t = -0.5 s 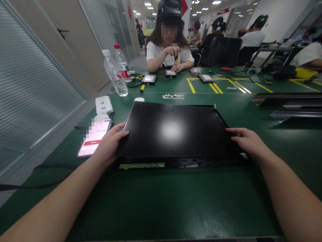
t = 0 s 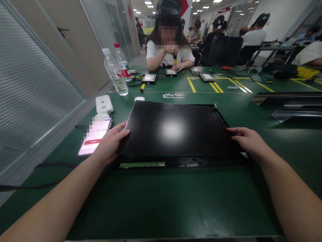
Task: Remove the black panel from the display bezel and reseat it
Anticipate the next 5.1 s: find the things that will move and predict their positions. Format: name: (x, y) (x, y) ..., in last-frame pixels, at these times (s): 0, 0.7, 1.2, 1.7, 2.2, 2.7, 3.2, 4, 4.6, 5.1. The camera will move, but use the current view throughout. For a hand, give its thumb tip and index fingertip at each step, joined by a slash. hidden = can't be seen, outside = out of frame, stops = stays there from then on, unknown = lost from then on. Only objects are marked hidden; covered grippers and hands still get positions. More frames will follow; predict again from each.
left hand: (132, 132)/(135, 122) (132, 130)/(132, 119) (133, 133)/(133, 126) (134, 136)/(134, 128) (133, 137)/(134, 129) (133, 137)/(135, 130) (134, 137)/(133, 129) (138, 158)/(144, 143) (137, 157)/(146, 147) (138, 158)/(146, 149)

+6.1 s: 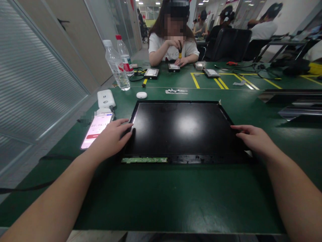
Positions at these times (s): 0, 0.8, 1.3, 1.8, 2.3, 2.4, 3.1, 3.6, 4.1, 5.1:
black flat display panel: (181, 126) (182, 127) (182, 127) (182, 127) (181, 126) (181, 124) (180, 125) (181, 125) (180, 126) (191, 117)
left hand: (135, 132)/(134, 127) (131, 133)/(135, 128) (130, 133)/(134, 127) (129, 131)/(127, 124) (128, 129)/(133, 126) (128, 127)/(133, 124) (132, 126)/(126, 116) (138, 127)/(136, 119) (137, 126)/(137, 124) (126, 116)/(127, 112)
right hand: (236, 135)/(228, 129) (237, 134)/(229, 129) (237, 134)/(229, 130) (237, 134)/(230, 129) (240, 127)/(236, 123) (241, 125)/(236, 122) (234, 130)/(230, 127) (234, 131)/(230, 128) (230, 131)/(227, 129) (256, 120)/(250, 113)

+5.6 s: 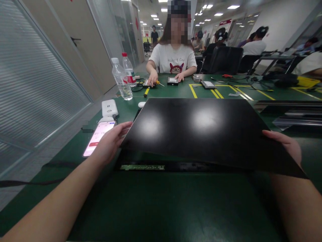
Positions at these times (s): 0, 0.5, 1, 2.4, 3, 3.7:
black flat display panel: (200, 129) (268, 114) (268, 124) (254, 122) stops
left hand: (125, 122)/(133, 124) (137, 142)/(137, 128) (127, 143)/(136, 129) (138, 142)/(141, 136) (141, 142)/(143, 138) (141, 142)/(144, 139)
right hand: (258, 135)/(268, 127) (286, 131)/(297, 128) (279, 135)/(288, 135) (262, 138)/(270, 136) unknown

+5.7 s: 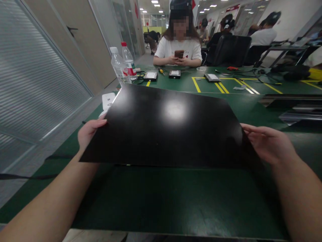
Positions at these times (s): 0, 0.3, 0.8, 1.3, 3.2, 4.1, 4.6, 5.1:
black flat display panel: (174, 126) (163, 122) (169, 125) (173, 126) (178, 128) stops
left hand: (108, 120)/(111, 104) (101, 113)/(105, 99) (119, 116)/(122, 109) (126, 118)/(125, 115) (135, 123)/(136, 117) stops

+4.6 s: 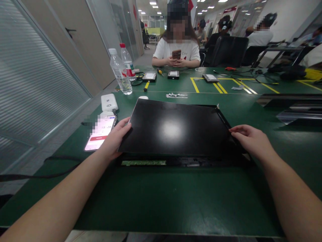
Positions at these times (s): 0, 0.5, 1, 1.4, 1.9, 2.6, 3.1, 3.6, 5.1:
left hand: (137, 125)/(135, 118) (136, 125)/(135, 117) (136, 126)/(136, 119) (134, 128)/(136, 122) (136, 130)/(137, 126) stops

